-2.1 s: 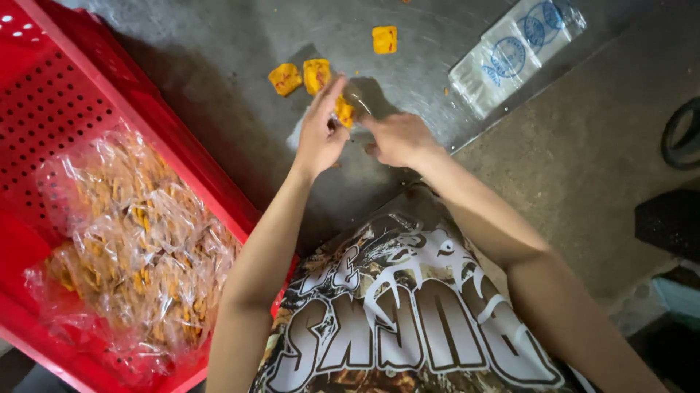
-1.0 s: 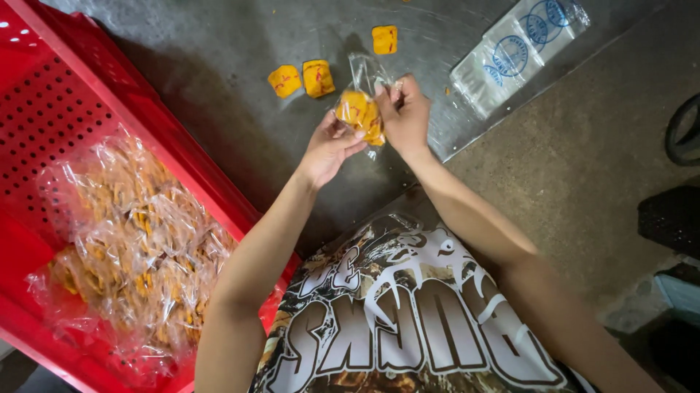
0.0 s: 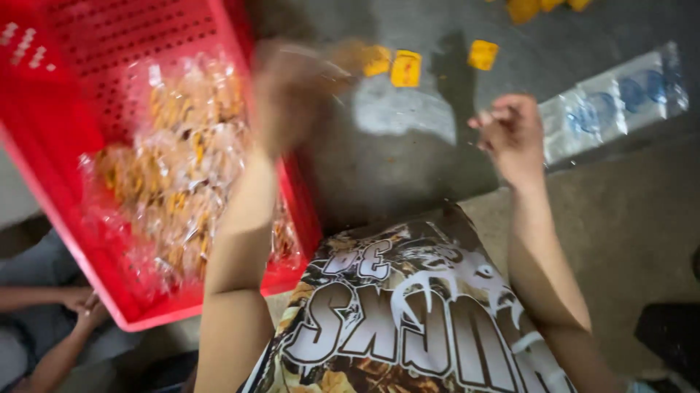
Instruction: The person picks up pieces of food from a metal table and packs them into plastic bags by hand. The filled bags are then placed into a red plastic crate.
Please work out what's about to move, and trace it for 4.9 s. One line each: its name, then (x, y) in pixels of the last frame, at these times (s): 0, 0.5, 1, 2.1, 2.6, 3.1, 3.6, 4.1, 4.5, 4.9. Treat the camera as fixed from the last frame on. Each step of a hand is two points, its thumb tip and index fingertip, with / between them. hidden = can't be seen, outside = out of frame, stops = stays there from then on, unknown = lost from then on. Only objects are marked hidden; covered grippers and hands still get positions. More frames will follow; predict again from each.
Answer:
clear plastic bag of crackers: (328, 68) (147, 101) hidden hidden hidden hidden hidden hidden hidden hidden
clear plastic bag: hidden hidden hidden (441, 138) (397, 98) (430, 90) (349, 9) (357, 15) (406, 72) (429, 84)
square yellow cracker: (375, 60) (375, 60) (375, 60) (375, 60) (375, 60) (375, 60) (375, 60) (408, 61) (482, 64) (462, 83)
square yellow cracker: (406, 69) (406, 69) (406, 69) (406, 69) (406, 69) (406, 69) (404, 77) (410, 57) (482, 59) (462, 78)
square yellow cracker: (482, 55) (482, 55) (482, 55) (482, 55) (482, 55) (482, 55) (482, 55) (482, 55) (476, 70) (462, 89)
left hand: (304, 74)/(314, 62) (149, 101)/(136, 87) (149, 65)/(110, 38) (427, 136)/(414, 141) (392, 83)/(388, 95) (413, 95)/(420, 90) (323, 40)/outside (327, 42)/(333, 4) (379, 74)/(392, 51) (423, 100)/(435, 70)
right hand: (481, 119)/(496, 105) (477, 152)/(485, 144) (550, 122)/(559, 128) (494, 122)/(482, 126) (477, 107)/(480, 112) (457, 88)/(467, 84) (398, 92)/(408, 58) (404, 78)/(413, 56) (474, 80)/(484, 58) (450, 102)/(480, 54)

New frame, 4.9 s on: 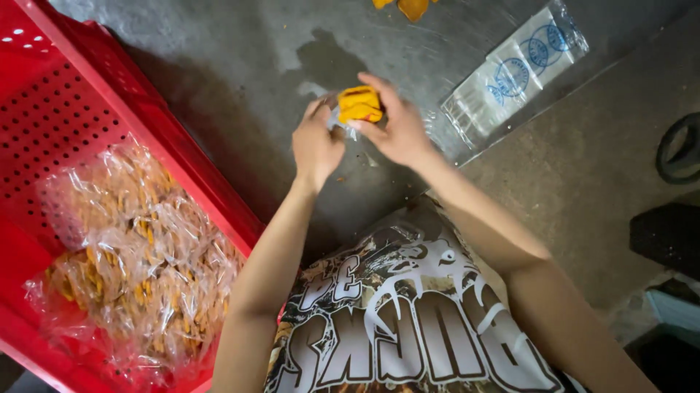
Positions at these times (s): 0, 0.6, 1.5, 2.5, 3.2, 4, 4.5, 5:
clear plastic bag: (334, 111) (354, 101) (353, 138) (80, 209) hidden hidden hidden hidden
clear plastic bag: hidden hidden hidden (402, 126) (388, 163) (312, 84) (281, 59) (315, 79)
square yellow cracker: (359, 106) (355, 108) (351, 150) hidden hidden hidden hidden hidden
square yellow cracker: (359, 100) (355, 107) (351, 149) hidden hidden hidden hidden hidden
square yellow cracker: (360, 112) (355, 108) (351, 150) hidden hidden hidden hidden hidden
stack of yellow crackers: hidden hidden hidden hidden hidden outside (404, 21) (393, 147)
dark orange square cracker: hidden hidden hidden hidden hidden outside (388, 61) (363, 88)
left hand: (334, 128)/(335, 98) (362, 149)/(373, 107) (323, 139)/(325, 135) (73, 225)/(64, 220) (374, 141)/(373, 143) (281, 104)/(289, 76) (265, 90)/(262, 57) (293, 103)/(299, 74)
right hand: (355, 125)/(365, 76) (366, 108)/(382, 94) (394, 105)/(401, 85) (402, 122)/(403, 121) (418, 124)/(426, 107) (367, 89)/(360, 70) (402, 34)/(429, 1) (388, 151)/(391, 148)

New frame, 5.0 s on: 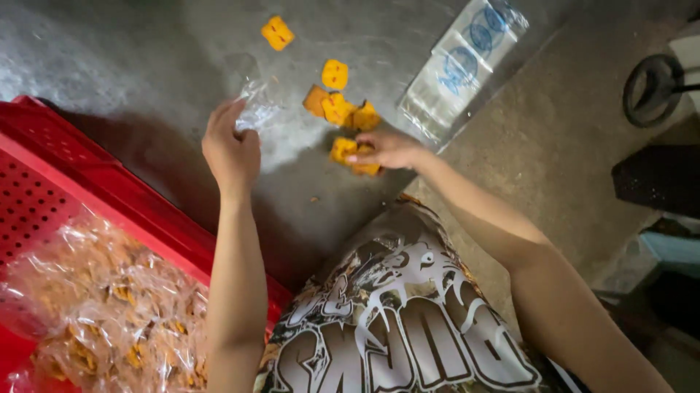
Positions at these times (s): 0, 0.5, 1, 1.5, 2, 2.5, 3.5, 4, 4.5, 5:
clear plastic bag: (258, 104) (268, 99) (323, 127) (337, 135) (335, 132) (346, 137) outside hidden hidden hidden
clear plastic bag: hidden hidden hidden hidden hidden hidden hidden hidden (356, 136) (342, 165)
stack of yellow crackers: (354, 154) (355, 164) (366, 151) (342, 145) (338, 142) (352, 155) hidden hidden hidden hidden
left hand: (242, 132)/(241, 102) (250, 128)/(251, 100) (311, 156)/(318, 127) (335, 161)/(330, 115) (338, 162)/(332, 111) (347, 159)/(322, 122) outside (81, 212)/(41, 212) (318, 149)/(344, 144) (354, 181)/(345, 175)
right hand: (351, 158)/(355, 153) (355, 181)/(357, 160) (354, 161)/(371, 131) (345, 163)/(349, 129) (354, 144)/(354, 117) (364, 131)/(387, 131) (369, 150)/(375, 147) (422, 113)/(426, 117) (408, 140)/(415, 159) (356, 176)/(358, 168)

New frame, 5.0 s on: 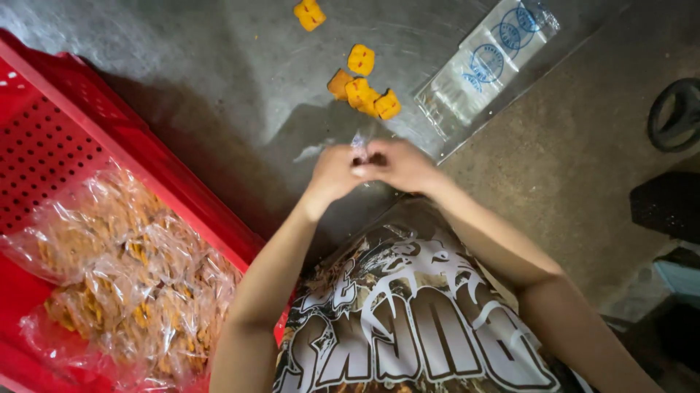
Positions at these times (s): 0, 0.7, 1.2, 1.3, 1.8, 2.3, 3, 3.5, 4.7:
clear plastic bag: (360, 147) (279, 108) (263, 88) (261, 85) (263, 84) (267, 85) (293, 95) (334, 103) (361, 138)
stack of yellow crackers: (362, 95) (359, 94) (360, 69) (345, 51) (318, 24) outside (367, 43) (344, 121) (372, 152)
square yellow cracker: (361, 59) (361, 59) (359, 73) (343, 52) (313, 21) outside (364, 41) (343, 121) (371, 155)
square yellow cracker: (310, 14) (310, 14) (310, 14) (310, 14) (315, 24) outside (364, 43) (343, 121) (370, 156)
left hand: (370, 163)/(362, 157) (254, 122)/(256, 89) (244, 114)/(236, 77) (244, 114)/(234, 78) (245, 114)/(239, 81) (248, 112)/(244, 81) (283, 122)/(285, 91) (332, 131)/(319, 89) (353, 148)/(334, 121)
right hand: (373, 159)/(376, 151) (356, 107)/(362, 76) (352, 76)/(356, 51) (341, 61)/(344, 37) (315, 37)/(312, 1) outside (358, 54)/(364, 27) (336, 132)/(343, 102) (361, 130)/(379, 120)

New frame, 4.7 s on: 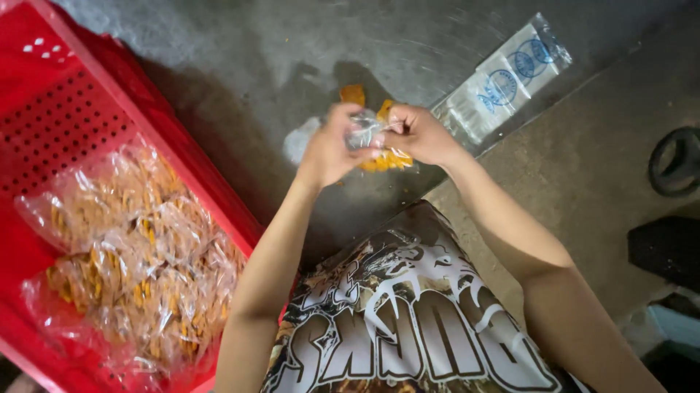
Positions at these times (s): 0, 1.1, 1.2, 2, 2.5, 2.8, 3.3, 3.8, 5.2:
clear plastic bag: (378, 142) (56, 222) hidden hidden hidden hidden hidden hidden hidden
clear plastic bag: hidden (435, 129) (437, 104) (375, 131) (360, 122) (287, 91) (276, 87) (257, 79) (270, 80)
dark orange square cracker: (352, 96) (352, 96) (352, 96) (352, 96) (352, 96) (352, 96) (352, 96) outside (376, 41)
stack of yellow crackers: (386, 109) (386, 109) (386, 109) (386, 109) (386, 109) (391, 118) (359, 104) outside (377, 41)
left hand: (371, 150)/(355, 122) (30, 236)/(30, 224) (36, 224)/outside (373, 154)/(365, 153) (333, 142)/(339, 120) (274, 117)/(272, 83) (263, 111)/(256, 76) (247, 111)/(239, 78) (268, 111)/(252, 70)
right hand: (380, 135)/(397, 127) (451, 121)/(456, 129) (447, 132)/(447, 136) (405, 144)/(404, 135) (392, 126)/(385, 105) (410, 131)/(381, 111) (358, 119)/(364, 99) outside (372, 56)/(386, 32)

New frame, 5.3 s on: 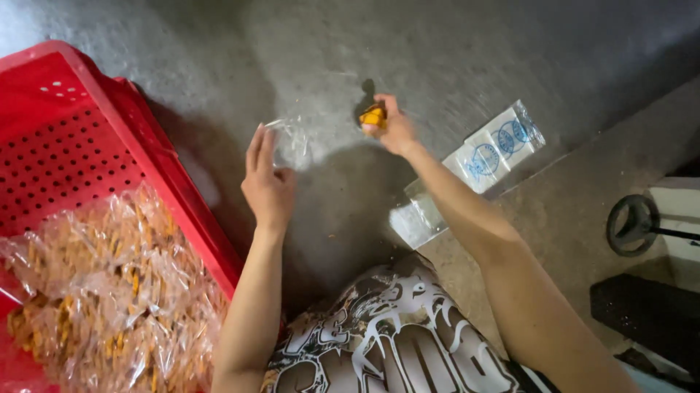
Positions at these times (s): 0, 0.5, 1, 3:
clear plastic bag: (289, 140) (354, 173) (373, 193) outside
dark orange square cracker: (372, 116) (362, 200) (388, 210) hidden
stack of yellow crackers: (372, 116) (358, 190) (379, 193) hidden
left hand: (281, 169)/(273, 132) (356, 200)/(343, 162) (377, 228)/(391, 193) outside
right hand: (364, 126)/(380, 98) (353, 202)/(365, 173) (384, 200)/(402, 182) (474, 275)/(468, 270)

